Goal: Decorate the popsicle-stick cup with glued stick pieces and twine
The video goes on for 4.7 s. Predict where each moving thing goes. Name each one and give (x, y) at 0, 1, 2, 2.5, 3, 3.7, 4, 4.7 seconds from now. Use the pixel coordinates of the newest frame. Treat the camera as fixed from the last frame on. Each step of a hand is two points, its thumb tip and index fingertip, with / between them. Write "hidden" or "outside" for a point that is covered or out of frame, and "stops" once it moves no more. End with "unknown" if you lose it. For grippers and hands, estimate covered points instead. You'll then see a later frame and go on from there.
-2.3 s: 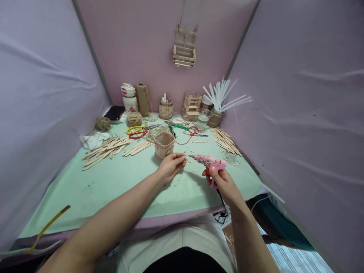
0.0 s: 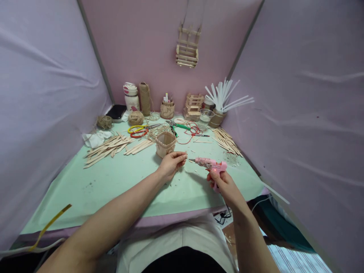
pink hot glue gun: (213, 165) (224, 158) stops
small cut stick piece: hidden hidden (202, 160) (201, 160) (191, 158) (189, 159) stops
right hand: (211, 169)/(209, 178) (225, 159)/(227, 160) (206, 160)/(202, 160) (204, 161)/(201, 162) (191, 157)/(191, 157) (190, 158)/(189, 159) stops

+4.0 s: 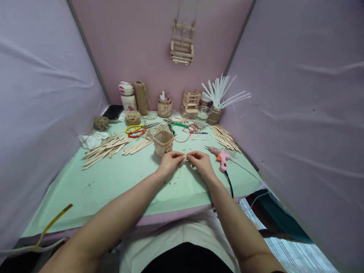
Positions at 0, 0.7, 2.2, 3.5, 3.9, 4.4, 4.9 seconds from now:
pink hot glue gun: (222, 155) (222, 155) (222, 155) (217, 158) (208, 154) (178, 163) (164, 169)
small cut stick piece: (185, 157) (185, 157) (185, 158) (161, 154) (133, 140) (141, 147) (117, 158)
small cut stick piece: (187, 157) (186, 158) (187, 158) (163, 155) (135, 141) (142, 148) (119, 158)
left hand: (187, 156)/(185, 157) (187, 157)/(185, 157) (187, 156)/(185, 158) (159, 155)/(161, 155) (131, 138)/(132, 139) (139, 145)/(141, 145) (119, 157)/(121, 157)
right hand: (188, 156)/(187, 157) (187, 156)/(187, 157) (187, 156)/(188, 160) (215, 162)/(222, 167) (210, 159)/(213, 160) (182, 165)/(180, 166) (170, 172)/(168, 176)

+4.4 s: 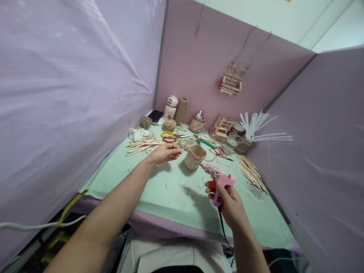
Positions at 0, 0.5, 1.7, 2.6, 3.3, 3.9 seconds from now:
pink hot glue gun: (221, 178) (213, 179) (204, 185) (203, 183) (204, 183) (240, 184)
small cut stick piece: (181, 152) (169, 155) (167, 166) (170, 167) (170, 167) (174, 152)
small cut stick piece: (183, 153) (170, 156) (169, 167) (171, 168) (172, 168) (175, 155)
left hand: (183, 150)/(181, 151) (175, 156)/(170, 155) (176, 164)/(167, 165) (177, 166)/(169, 166) (177, 166)/(170, 166) (178, 153)/(173, 153)
right hand: (217, 181)/(212, 182) (209, 184)/(200, 187) (200, 195)/(192, 193) (199, 193)/(192, 194) (201, 192)/(194, 194) (236, 188)/(226, 189)

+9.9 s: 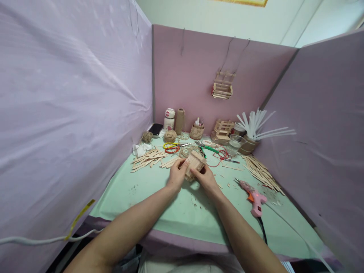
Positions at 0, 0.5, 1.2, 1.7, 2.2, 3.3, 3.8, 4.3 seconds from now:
left hand: (189, 161)/(188, 159) (189, 161)/(188, 160) (192, 162)/(189, 160) (192, 162)/(191, 160) (193, 163)/(191, 160) (193, 164)/(193, 162) (193, 163)/(193, 162) (196, 169)/(193, 159)

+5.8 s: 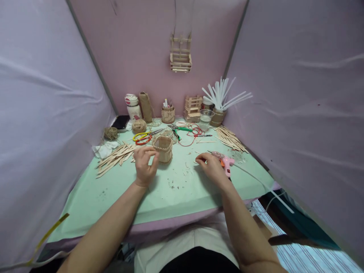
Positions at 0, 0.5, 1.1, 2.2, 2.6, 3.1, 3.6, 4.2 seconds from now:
pink hot glue gun: (227, 162) (227, 162) (227, 162) (225, 161) (227, 161) (224, 156) (222, 158) (209, 163)
small cut stick piece: hidden (186, 166) (179, 167) stops
left hand: (158, 155)/(158, 155) (177, 171)/(178, 173) (181, 169)/(178, 167) (181, 168)/(178, 169) (181, 169)/(178, 168) (181, 168)/(179, 169) (181, 168)/(178, 168) (179, 166)/(177, 166)
right hand: (198, 160)/(195, 162) (189, 165)/(187, 168) (182, 168)/(179, 166) (227, 166)/(233, 175) (225, 168)/(228, 170) (223, 161)/(225, 164) (218, 164)/(221, 161) (206, 169)/(209, 167)

